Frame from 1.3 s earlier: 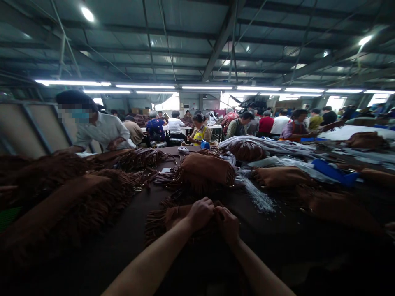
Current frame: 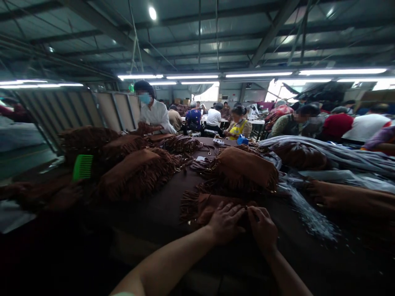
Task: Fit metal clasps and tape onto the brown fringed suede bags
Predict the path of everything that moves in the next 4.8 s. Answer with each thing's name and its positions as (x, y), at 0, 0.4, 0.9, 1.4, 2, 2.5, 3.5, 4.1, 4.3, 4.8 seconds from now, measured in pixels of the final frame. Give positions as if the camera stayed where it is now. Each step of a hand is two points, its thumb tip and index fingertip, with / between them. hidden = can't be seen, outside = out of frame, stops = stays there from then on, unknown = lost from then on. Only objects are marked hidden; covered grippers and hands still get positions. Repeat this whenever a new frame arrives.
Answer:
left hand: (247, 231)/(247, 209) (246, 239)/(246, 213) (244, 240)/(246, 213) (242, 238)/(246, 213) stops

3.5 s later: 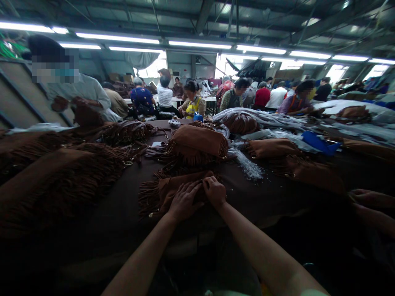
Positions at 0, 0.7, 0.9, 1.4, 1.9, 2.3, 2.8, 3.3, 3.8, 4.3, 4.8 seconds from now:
brown fringed suede bag: (181, 190) (181, 189) (181, 190) (181, 191) (187, 192) (189, 192) (191, 189) (188, 189) (185, 190) stops
left hand: (202, 204)/(203, 184) (202, 204)/(203, 184) (202, 204)/(203, 184) (202, 205)/(203, 185) (222, 130)/(225, 132) (235, 135)/(233, 139) (215, 149)/(211, 142) (205, 147)/(199, 137) (202, 144)/(199, 137) (197, 157)/(196, 147) (196, 160)/(196, 148)

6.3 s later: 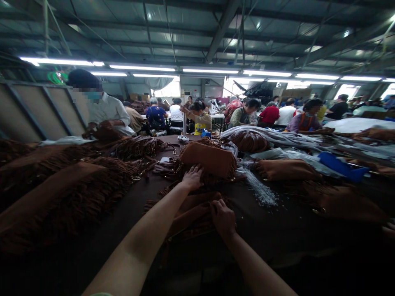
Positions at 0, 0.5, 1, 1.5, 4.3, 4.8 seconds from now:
brown fringed suede bag: (191, 212) (193, 212) (192, 215) (193, 213) hidden (209, 209)
small white roll: hidden hidden hidden hidden (231, 147) (208, 161)

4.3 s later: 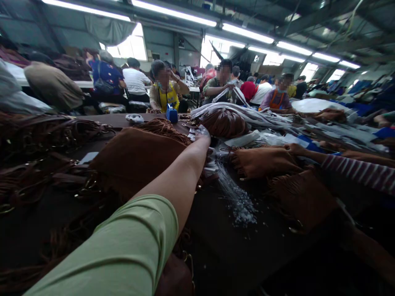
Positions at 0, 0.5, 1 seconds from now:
brown fringed suede bag: hidden (144, 267) (110, 288)
small white roll: (201, 132) (162, 159) (42, 241)

